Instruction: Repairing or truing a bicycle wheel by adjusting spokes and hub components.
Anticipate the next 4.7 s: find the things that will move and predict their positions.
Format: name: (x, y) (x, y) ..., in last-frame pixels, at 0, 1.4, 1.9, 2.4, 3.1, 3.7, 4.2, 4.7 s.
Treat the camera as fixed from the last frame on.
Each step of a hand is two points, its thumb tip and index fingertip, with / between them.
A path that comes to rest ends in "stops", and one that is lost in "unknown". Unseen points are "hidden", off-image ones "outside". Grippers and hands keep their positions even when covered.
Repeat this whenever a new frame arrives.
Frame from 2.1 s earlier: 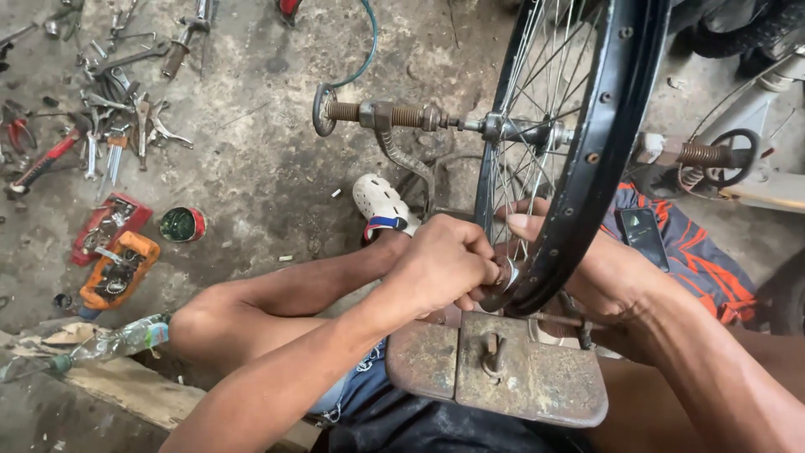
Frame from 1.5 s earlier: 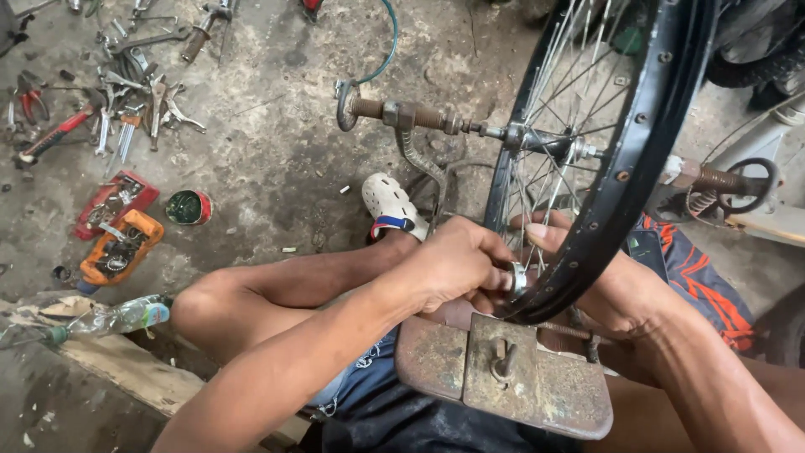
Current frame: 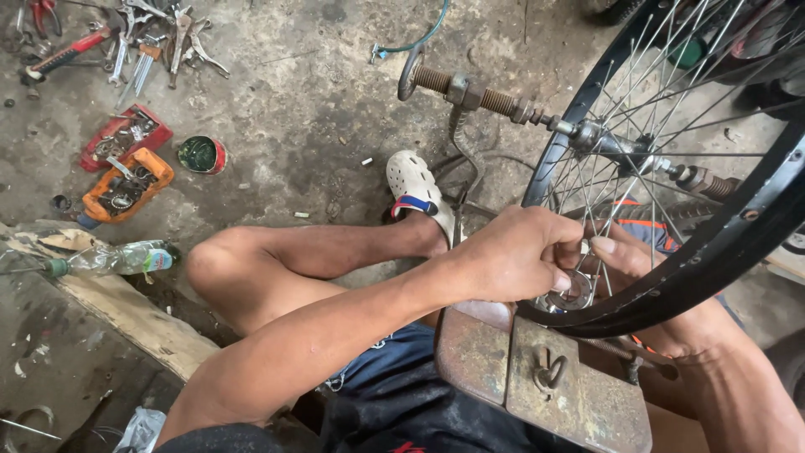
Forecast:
round metal spoke wrench: (572, 291) (554, 292) (539, 287) (542, 286) hidden hidden hidden hidden
left hand: (565, 283)/(563, 266) (568, 289)/(549, 278) (552, 279)/(545, 276) (551, 279)/(542, 281) (554, 288)/(528, 283) (552, 306)/(543, 299) (524, 320)/(515, 303) (545, 281)/(538, 248)
right hand: (604, 243)/(573, 233) (584, 241)/(562, 230) (575, 242)/(559, 244) (574, 243)/(559, 239) (574, 244)/(557, 237) (564, 258)/(551, 248) (580, 262)/(548, 230) (579, 264)/(542, 239)

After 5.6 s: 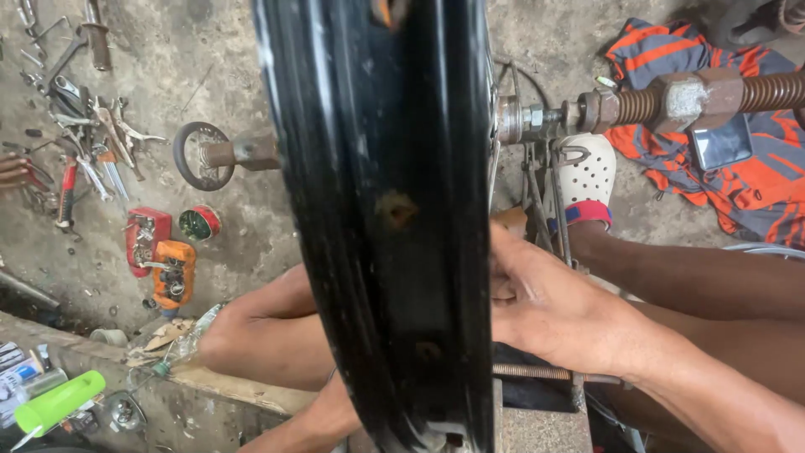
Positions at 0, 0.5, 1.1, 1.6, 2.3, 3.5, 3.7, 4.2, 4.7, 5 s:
round metal spoke wrench: hidden hidden (477, 344) (493, 342) (482, 331) (484, 341) (482, 342) stops
left hand: (419, 356)/(426, 355) (473, 355)/(439, 259) (483, 350)/(491, 290) (486, 323)/(467, 266) (493, 343)/(473, 317) (478, 326)/(482, 334) (485, 344)/(483, 337) (462, 329)/(475, 314) (447, 319)/(462, 301) (429, 261)/(437, 250)
right hand: (454, 321)/(430, 244) (454, 321)/(451, 263) (470, 313)/(450, 253) (480, 307)/(460, 251) (491, 312)/(501, 278) (499, 334)/(502, 330) (502, 331)/(497, 331) (500, 340)/(498, 336) (524, 348)/(503, 314) (521, 359)/(499, 333)

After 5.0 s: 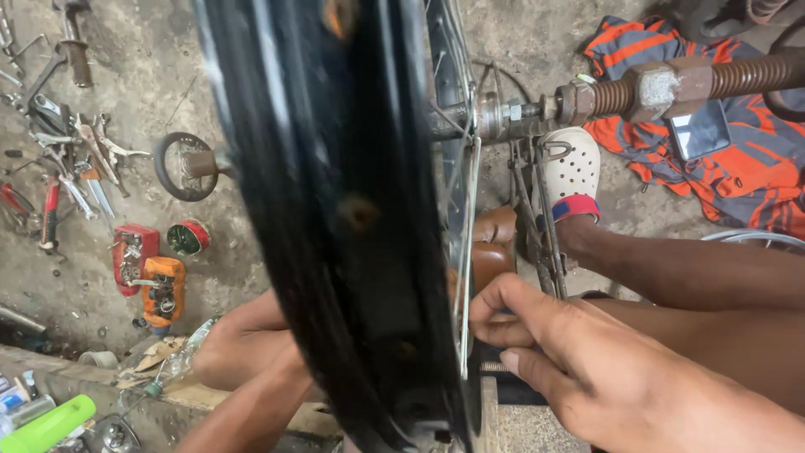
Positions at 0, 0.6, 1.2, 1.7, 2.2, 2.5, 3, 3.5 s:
round metal spoke wrench: (463, 336) (466, 336) (475, 334) (480, 322) (478, 322) (479, 329) (480, 341) (481, 352)
left hand: (416, 262)/(424, 250) (429, 254)/(430, 244) (478, 354)/(472, 329) (481, 313)/(478, 277) (491, 334)/(479, 307) (490, 391)/(472, 364) (450, 199)/(444, 199) (482, 358)/(470, 359)
right hand: (502, 354)/(481, 329) (560, 371)/(489, 303) (529, 359)/(478, 279) (517, 348)/(492, 304) (485, 352)/(498, 304) (502, 346)/(507, 331) (505, 335)/(498, 340) (491, 303)/(484, 290)

